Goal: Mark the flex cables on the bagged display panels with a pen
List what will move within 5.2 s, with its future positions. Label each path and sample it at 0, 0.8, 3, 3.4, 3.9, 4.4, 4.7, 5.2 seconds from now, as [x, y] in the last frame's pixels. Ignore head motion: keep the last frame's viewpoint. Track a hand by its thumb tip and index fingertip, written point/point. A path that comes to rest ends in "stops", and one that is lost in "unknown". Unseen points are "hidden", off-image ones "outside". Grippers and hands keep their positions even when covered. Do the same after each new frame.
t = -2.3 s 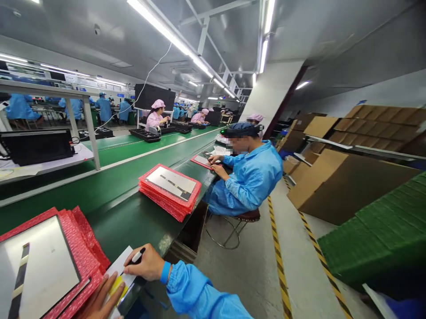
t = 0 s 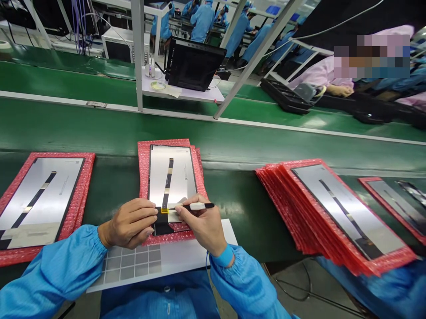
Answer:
black and white pen-like tweezers: [193, 206] [192, 207] [198, 211] [246, 247] [216, 251] [207, 245] [206, 245] [208, 248]
right hand: [176, 205]/[183, 208] [177, 206]/[183, 209] [182, 209]/[189, 207] [228, 239]/[227, 241] [202, 248]/[201, 248] [194, 241]/[193, 242] [193, 241]/[192, 243] [193, 245]/[193, 246]

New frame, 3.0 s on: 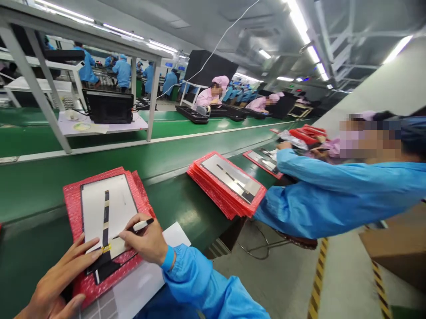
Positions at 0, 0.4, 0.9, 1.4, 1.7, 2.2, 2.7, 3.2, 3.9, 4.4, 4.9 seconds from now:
black and white pen-like tweezers: [136, 227] [179, 238] [164, 257] [158, 256] [157, 256] [159, 258] [160, 262] [159, 263] [151, 229] [135, 227] [134, 228]
gray square sticker: hidden hidden hidden hidden hidden hidden [140, 271] [134, 272] [119, 247] [104, 245] [103, 245]
right hand: [118, 233]/[128, 228] [165, 239]/[167, 241] [152, 262]/[153, 262] [146, 260]/[146, 261] [145, 260]/[145, 262] [146, 264]/[147, 266] [148, 268]/[148, 265] [147, 268]/[147, 268] [134, 236]/[141, 235] [117, 233]/[127, 232] [117, 233]/[127, 233]

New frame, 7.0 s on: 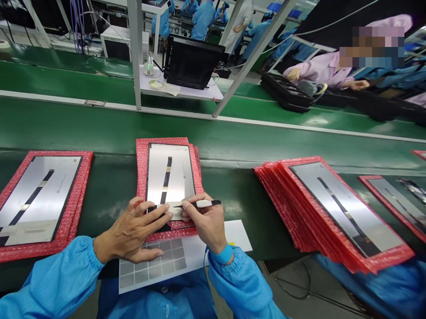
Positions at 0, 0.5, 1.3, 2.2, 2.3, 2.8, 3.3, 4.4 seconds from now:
black and white pen-like tweezers: [198, 204] [200, 204] [216, 208] [207, 213] [207, 213] [209, 212] [209, 211] [260, 226]
display panel on red bubble bag: [170, 180] [170, 180] [170, 180] [170, 182] [170, 182] [170, 182] [172, 180] [50, 193]
gray square sticker: [163, 210] [163, 210] [163, 210] [162, 206] [162, 207] [163, 207] [167, 204] [30, 219]
left hand: [159, 248]/[171, 214] [148, 242]/[163, 220] [148, 209]/[154, 197] [148, 172]/[141, 169] [148, 171]/[141, 169] [153, 180]/[148, 185] [155, 187]/[160, 182] [24, 207]/[26, 191]
right hand: [182, 200]/[188, 205] [184, 200]/[190, 205] [205, 200]/[200, 207] [199, 212]/[194, 193] [199, 210]/[193, 192] [195, 211]/[194, 197] [199, 207]/[195, 194] [243, 215]/[238, 207]

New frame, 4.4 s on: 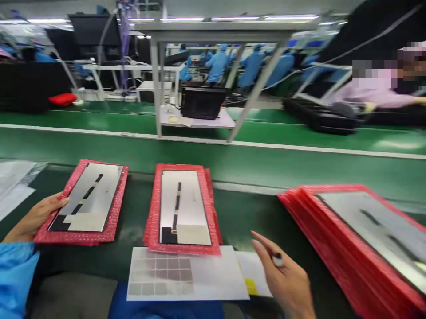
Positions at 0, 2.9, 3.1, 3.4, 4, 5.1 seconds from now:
black and white pen-like tweezers: [274, 257] [281, 284] [289, 288] [283, 288] [279, 292] [280, 295]
left hand: [70, 206]/[72, 197] [125, 274]/[137, 253] [131, 274]/[139, 269] outside outside/[252, 297] outside/[251, 297]
right hand: [252, 241]/[249, 233] [261, 265]/[253, 266] [274, 271]/[257, 268] [277, 268]/[261, 281] [259, 286]/[258, 282] [258, 285]/[257, 283]

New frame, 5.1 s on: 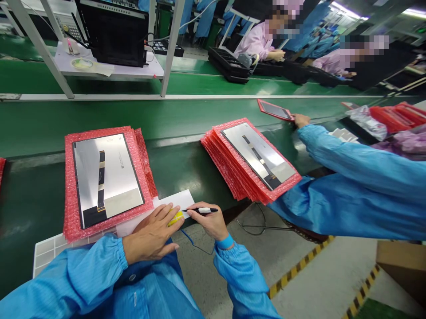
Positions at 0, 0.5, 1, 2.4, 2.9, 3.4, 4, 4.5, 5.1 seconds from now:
black and white pen-like tweezers: [201, 210] [206, 209] [190, 201] [129, 195] [129, 196] [129, 196] [129, 197] [128, 197] [132, 193]
small yellow tape piece: [179, 214] [180, 214] [160, 204] [95, 206] stops
left hand: [175, 246]/[184, 220] [174, 246]/[184, 220] [156, 269]/[164, 259] [84, 231]/[92, 215] [86, 231]/[93, 215] [85, 232]/[93, 216] [90, 235]/[98, 211] [92, 235]/[101, 205] [112, 243]/[111, 202]
right hand: [188, 210]/[188, 209] [192, 209]/[193, 209] [170, 200]/[173, 199] [113, 197]/[116, 199] [112, 198]/[114, 199] [113, 198]/[115, 200] [113, 198]/[115, 200] [113, 198]/[113, 201] [115, 193]/[119, 195]

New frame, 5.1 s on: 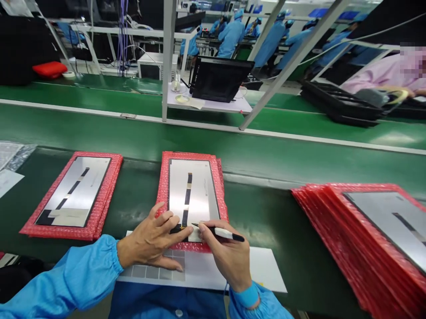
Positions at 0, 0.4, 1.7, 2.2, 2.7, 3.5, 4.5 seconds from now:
black and white pen-like tweezers: [219, 232] [221, 231] [246, 279] [212, 271] [209, 266] [210, 267] [222, 233]
gray square sticker: hidden hidden hidden hidden hidden [180, 258] [184, 233]
left hand: [184, 273]/[191, 228] [178, 267]/[186, 229] [160, 287]/[170, 279] [183, 290]/[187, 263] [184, 292]/[188, 265] [185, 291]/[189, 264] [173, 249]/[177, 239]
right hand: [202, 224]/[202, 227] [202, 223]/[203, 226] [221, 265]/[221, 261] [198, 264]/[196, 260] [196, 257]/[193, 255] [196, 259]/[194, 260] [203, 229]/[206, 231]

